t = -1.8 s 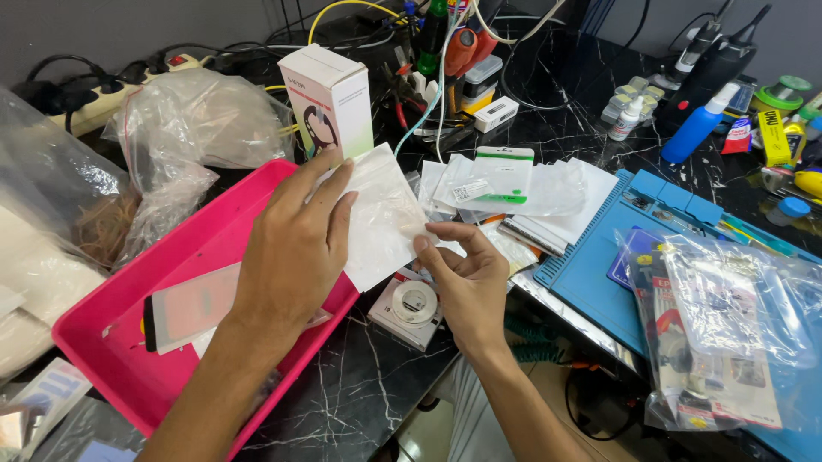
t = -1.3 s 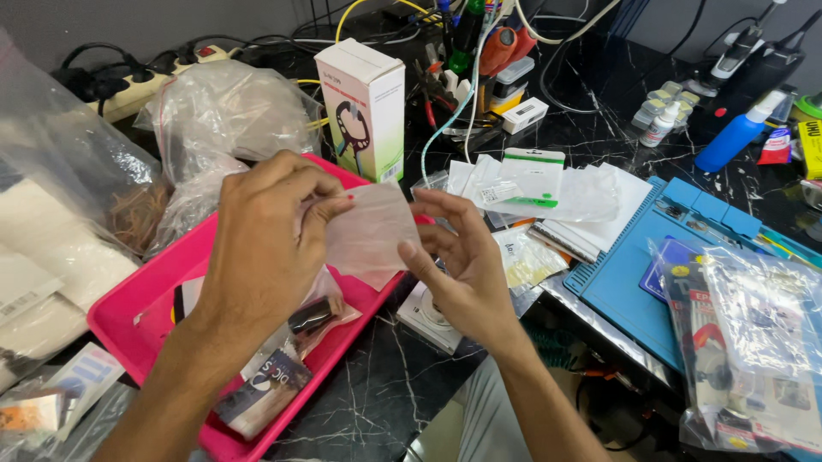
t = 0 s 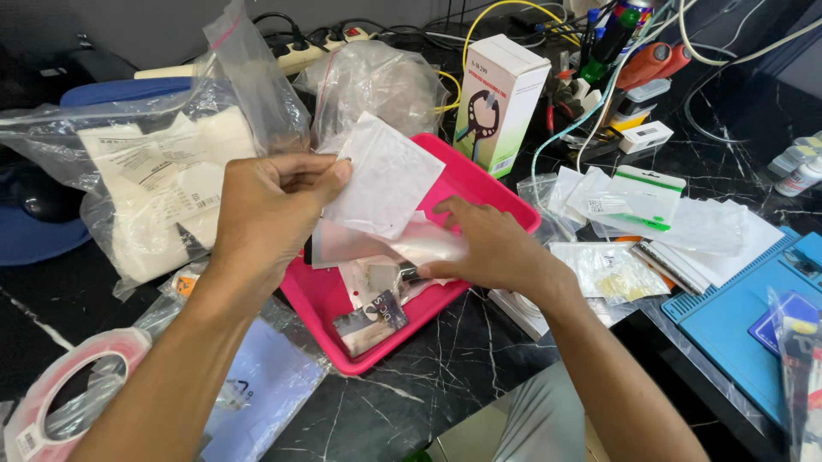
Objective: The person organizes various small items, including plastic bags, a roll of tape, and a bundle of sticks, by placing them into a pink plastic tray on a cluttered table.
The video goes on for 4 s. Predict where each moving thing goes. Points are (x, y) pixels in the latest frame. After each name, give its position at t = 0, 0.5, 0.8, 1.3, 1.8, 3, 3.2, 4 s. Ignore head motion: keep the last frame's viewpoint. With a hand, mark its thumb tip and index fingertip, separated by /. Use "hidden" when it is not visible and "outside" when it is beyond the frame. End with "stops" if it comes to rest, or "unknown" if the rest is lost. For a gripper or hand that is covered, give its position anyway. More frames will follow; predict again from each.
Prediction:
small white-backed plastic pouch: (383, 176) (437, 177) (574, 179) (726, 212) (701, 296) (625, 326) (622, 309) (619, 270)
small white plastic pouch: (428, 240) (524, 236) (591, 233) (577, 221) stops
left hand: (349, 168)/(347, 162) (399, 175)/(389, 170) (534, 180)/(515, 177) (724, 264)/(714, 262) (741, 354)/(734, 355) (604, 269)/(603, 271) (596, 293)/(598, 288) (618, 285)/(615, 265)
right hand: (422, 274)/(438, 214) (471, 241)/(463, 245) (628, 215)/(671, 175) (723, 254)/(723, 247) (761, 340)/(738, 319) (659, 371)/(647, 405) (653, 350)/(643, 384) (685, 291)/(662, 267)

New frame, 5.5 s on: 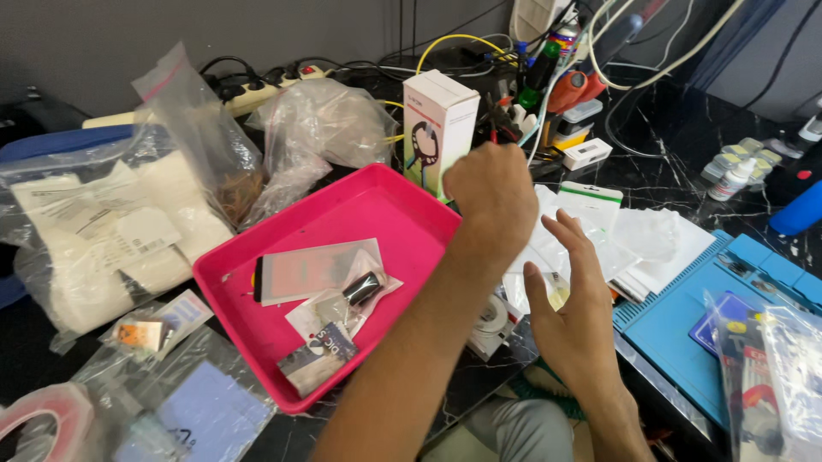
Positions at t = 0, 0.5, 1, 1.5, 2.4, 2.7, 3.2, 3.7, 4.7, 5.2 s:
small white-backed plastic pouch: (542, 246) (588, 248) stops
small clear zip bag: hidden hidden hidden hidden (391, 179) (433, 200) (474, 233) (463, 240) (450, 254) (443, 307)
left hand: (504, 185)/(507, 175) (319, 189)/(299, 185) (296, 160)/(304, 84) (370, 121)/(354, 120) (349, 193)/(357, 194) (454, 242)/(446, 211) (457, 258)/(461, 244) (452, 264)/(451, 257) (434, 248)/(431, 259) (441, 273)/(437, 271)
right hand: (531, 270)/(545, 222) (414, 267)/(416, 216) (403, 268)/(398, 223) (423, 263)/(418, 223) (438, 219)/(428, 225) (471, 226)/(461, 228) (473, 250)/(461, 238) (462, 254)/(463, 241) (453, 273)/(449, 243) (488, 281)/(476, 258)

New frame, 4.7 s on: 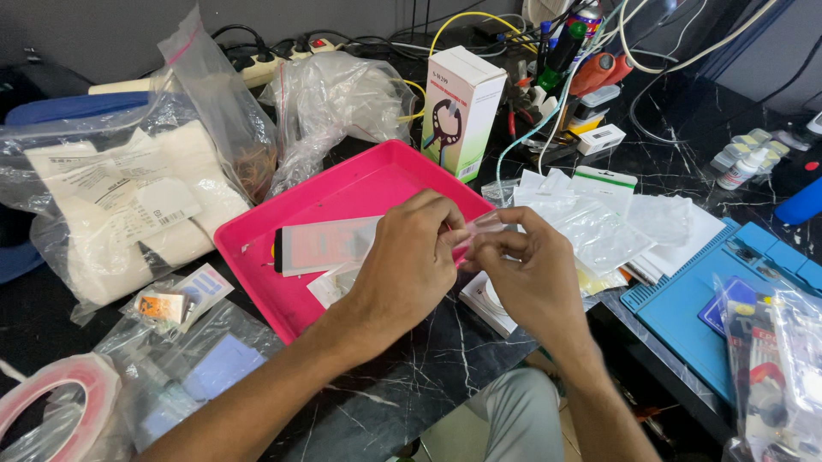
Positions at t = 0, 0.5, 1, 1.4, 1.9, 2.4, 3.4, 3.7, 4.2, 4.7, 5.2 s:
small clear zip bag: (478, 231) (478, 281) (454, 212) (493, 196) (485, 191) (501, 189) (495, 197) (500, 195) (478, 194) (362, 149) (377, 168)
large clear zip bag: hidden hidden hidden hidden hidden hidden hidden hidden hidden (339, 68) (316, 54)
plastic bag stuffed with clear bags: (339, 105) (339, 105) (339, 105) (339, 105) (339, 105) (338, 84) (339, 88) (336, 91) (339, 95) (324, 94) (319, 103)
left hand: (463, 225)/(460, 235) (475, 248)/(470, 247) (418, 185)/(421, 192) (505, 259)/(504, 240) (374, 132)/(384, 110) (387, 110)/(375, 112) (365, 115)/(367, 116) (361, 113)/(362, 110) (302, 81)/(329, 66) (322, 62)/(329, 38) (278, 39)/(278, 11)
right hand: (480, 250)/(476, 220) (526, 256)/(515, 234) (500, 247)/(490, 219) (502, 221)/(505, 197) (500, 211)/(485, 181) (507, 205)/(498, 182) (498, 216)/(486, 184) (506, 215)/(495, 188) (487, 205)/(474, 175) (356, 140)/(357, 110) (337, 145)/(340, 105)

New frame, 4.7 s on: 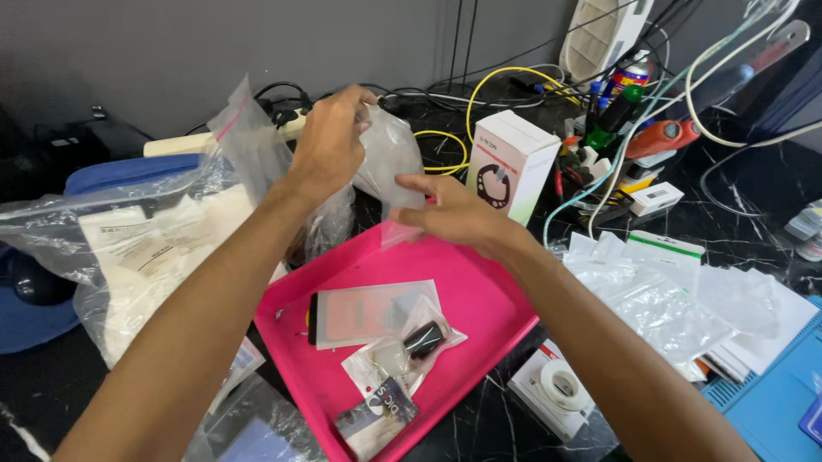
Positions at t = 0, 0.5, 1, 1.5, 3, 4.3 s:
small clear zip bag: (403, 225) (417, 235) (433, 227) stops
large clear zip bag: (381, 135) (362, 130) (361, 122) (360, 155) outside outside
plastic bag stuffed with clear bags: (366, 164) (360, 173) (367, 182) (377, 169) stops
left hand: (364, 129)/(373, 107) (325, 116)/(327, 91) (284, 117)/(272, 104) (276, 169)/(267, 146) outside outside
right hand: (396, 211)/(397, 177) (374, 207)/(379, 165) (399, 174)/(408, 170) (417, 150)/(426, 142) outside outside

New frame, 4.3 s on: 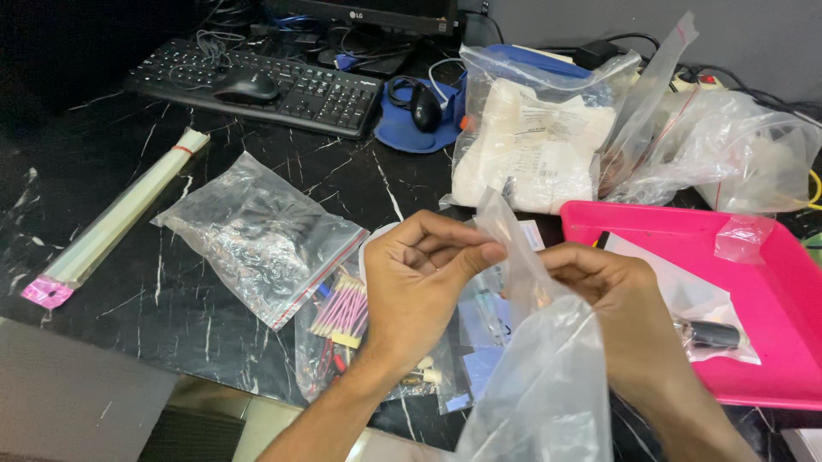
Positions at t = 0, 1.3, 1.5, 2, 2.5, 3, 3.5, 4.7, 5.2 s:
large clear zip bag: (539, 353) (552, 373) (545, 335) (687, 337) (805, 362) (695, 369) (733, 399) (732, 406) (811, 409)
small white and red box: outside outside outside outside outside outside outside (716, 339) (766, 336)
small white tape roll: outside outside outside outside outside outside outside (709, 301) (799, 308)
left hand: (504, 253)/(478, 241) (493, 278)/(483, 280) (567, 287)/(550, 290) (755, 461)/(706, 204) (774, 400)/outside (696, 439)/(702, 340) (687, 410)/(772, 361) (706, 378)/(677, 340) (783, 363)/(731, 353)
right hand: (513, 311)/(513, 279) (629, 304)/(601, 311) (585, 430)/(570, 365) (742, 358)/(692, 356) outside outside outside/(802, 367) (747, 304)/(739, 259) (742, 318)/(751, 330)

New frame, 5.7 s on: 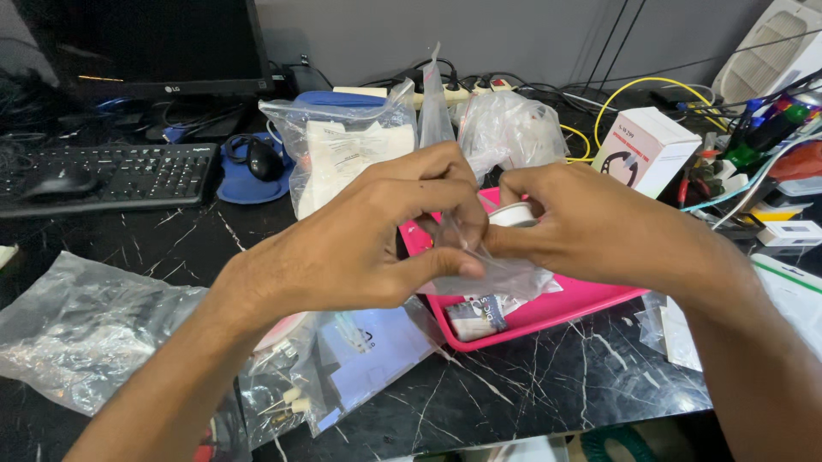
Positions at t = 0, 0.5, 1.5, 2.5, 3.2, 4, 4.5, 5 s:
large clear zip bag: (485, 263) (453, 250) (435, 210) (443, 203) (447, 218) (469, 253) (457, 257) (439, 274)
small white and red box: (495, 257) (481, 250) (451, 258) (464, 249) (467, 269) (456, 297) (450, 294) (434, 313)
small white tape roll: (512, 216) (476, 228) (386, 259) (394, 246) (397, 280) hidden hidden hidden
left hand: (485, 267)/(479, 251) (484, 202)/(479, 197) (418, 108)/(421, 111) (384, 127)/(374, 112) (384, 174)/(409, 184) (450, 198)/(451, 193) (435, 198)/(435, 206) (420, 207)/(425, 223)
right hand: (477, 237)/(535, 238) (467, 210)/(532, 243) (491, 195)/(493, 213) (535, 192)/(538, 203) (534, 188)/(526, 148) (477, 211)/(478, 217) (467, 223)/(457, 225) (452, 230)/(440, 225)

